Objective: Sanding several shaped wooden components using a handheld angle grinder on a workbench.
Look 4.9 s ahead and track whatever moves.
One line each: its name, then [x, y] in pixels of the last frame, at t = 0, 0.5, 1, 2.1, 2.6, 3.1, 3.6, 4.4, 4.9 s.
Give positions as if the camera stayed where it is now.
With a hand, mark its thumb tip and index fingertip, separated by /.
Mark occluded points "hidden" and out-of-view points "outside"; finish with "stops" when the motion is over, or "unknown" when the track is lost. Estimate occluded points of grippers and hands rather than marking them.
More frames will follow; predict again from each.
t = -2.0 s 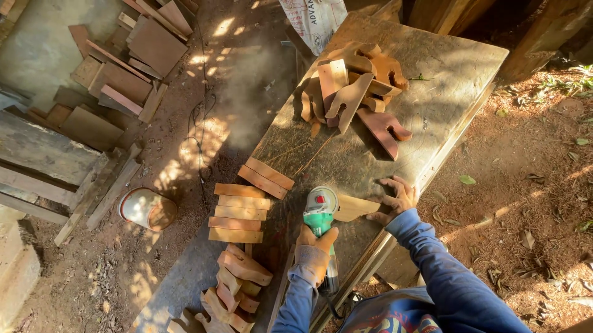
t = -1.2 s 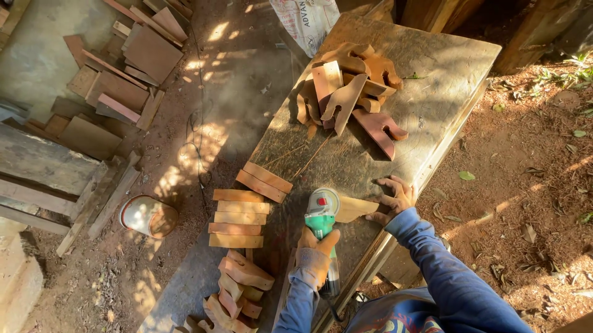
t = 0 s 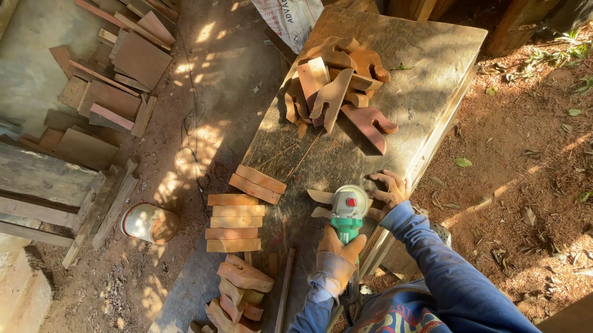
green angle grinder: [347, 225] [321, 220] [298, 216] [330, 235] [351, 227] [337, 224] [311, 217] [288, 244] [302, 237]
notched light wooden piece: [330, 203] [347, 206] [341, 205] [348, 201] [333, 203] [357, 202] [343, 204] [340, 207] [343, 187]
left hand: [361, 239]/[348, 231] [337, 231]/[324, 228] [320, 220]/[303, 224] [345, 248]/[331, 240] [365, 241]/[349, 233] [352, 236]/[337, 230] [327, 227]/[315, 224] [303, 255]/[295, 247] [319, 246]/[310, 239]
right hand: [362, 213]/[364, 197] [362, 216]/[364, 198] [360, 214]/[363, 194] [362, 214]/[364, 196] [365, 211]/[367, 197] [363, 214]/[365, 195] [364, 213]/[365, 195] [361, 212]/[355, 194] [359, 217]/[366, 177]

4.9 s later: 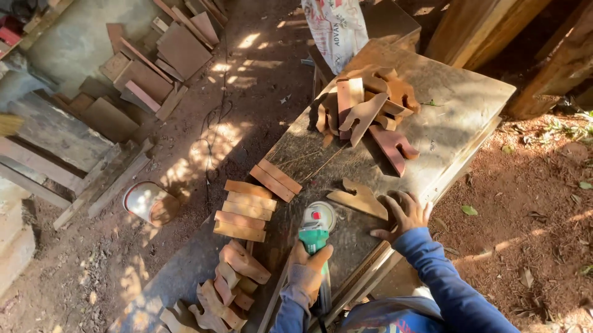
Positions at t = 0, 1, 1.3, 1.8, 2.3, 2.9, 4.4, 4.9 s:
green angle grinder: [314, 237] [355, 221] [366, 226] [376, 233] [343, 215] [375, 232] [321, 221] [324, 221]
notched light wooden piece: [360, 200] [380, 212] [388, 214] [359, 206] [372, 209] [360, 203] [371, 207] [370, 208]
left hand: [329, 248]/[321, 240] [367, 236]/[360, 225] [377, 242]/[365, 231] [387, 249]/[371, 237] [365, 223]/[346, 220] [387, 247]/[371, 236] [336, 233]/[326, 222] [342, 229]/[329, 226]
right hand: [370, 231]/[384, 195] [379, 226]/[383, 204] [380, 226]/[384, 205] [385, 225]/[386, 207] [377, 227]/[380, 202] [384, 222]/[388, 207] [382, 224]/[386, 203] [381, 224]/[384, 201]

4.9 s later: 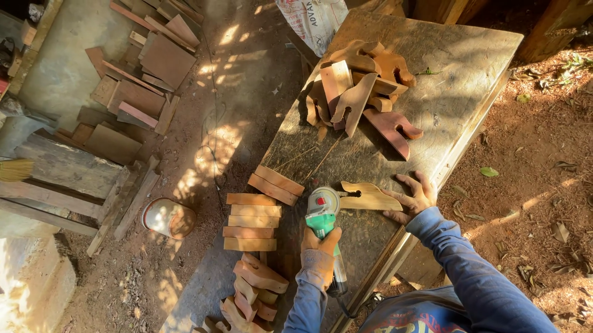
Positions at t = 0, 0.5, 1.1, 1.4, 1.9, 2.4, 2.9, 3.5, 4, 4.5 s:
green angle grinder: [322, 222] [345, 223] [380, 226] [376, 225] [349, 215] [337, 215] [345, 217] [371, 223] [378, 229] [309, 260]
notched light wooden piece: [369, 198] [373, 197] [360, 195] [356, 197] [377, 199] [371, 199] [375, 199] [354, 195] [358, 193] [360, 200]
left hand: [341, 228]/[328, 225] [362, 236]/[348, 233] [394, 243]/[378, 232] [391, 240]/[376, 234] [366, 227]/[356, 219] [354, 226]/[344, 219] [362, 230]/[353, 224] [388, 238]/[372, 227] [392, 247]/[377, 229] [326, 265]/[319, 256]
right hand: [383, 212]/[383, 188] [384, 212]/[383, 189] [389, 209]/[389, 191] [389, 212]/[390, 195] [386, 213]/[386, 190] [386, 213]/[385, 191] [386, 214]/[386, 190] [387, 212]/[387, 190] [392, 209]/[389, 188] [369, 214]/[373, 185]

